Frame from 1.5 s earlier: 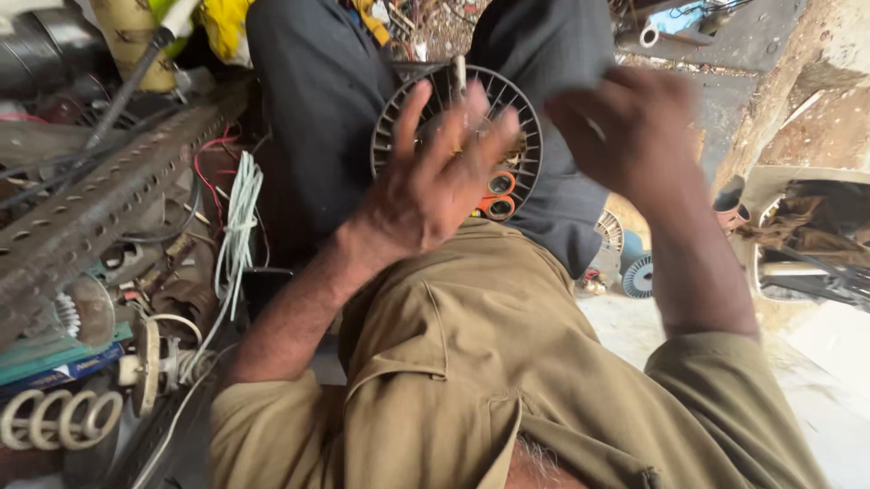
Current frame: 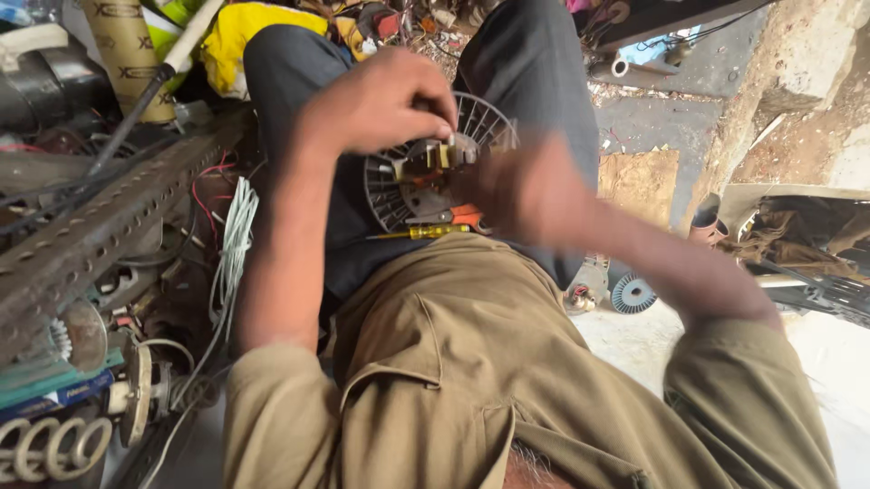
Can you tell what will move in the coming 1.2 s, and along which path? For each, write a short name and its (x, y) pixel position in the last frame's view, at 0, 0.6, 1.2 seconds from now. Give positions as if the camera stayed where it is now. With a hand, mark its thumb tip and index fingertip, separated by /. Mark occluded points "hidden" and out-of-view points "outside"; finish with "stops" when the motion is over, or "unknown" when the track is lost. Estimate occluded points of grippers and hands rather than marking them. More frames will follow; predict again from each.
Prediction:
fan motor stator with metal shaft: (438, 156) (449, 161) (461, 159)
left hand: (482, 107)/(474, 94) (482, 116)/(484, 107) (462, 143)/(463, 138)
right hand: (489, 177)/(488, 165) (497, 194)/(496, 180) (510, 212)/(506, 204)

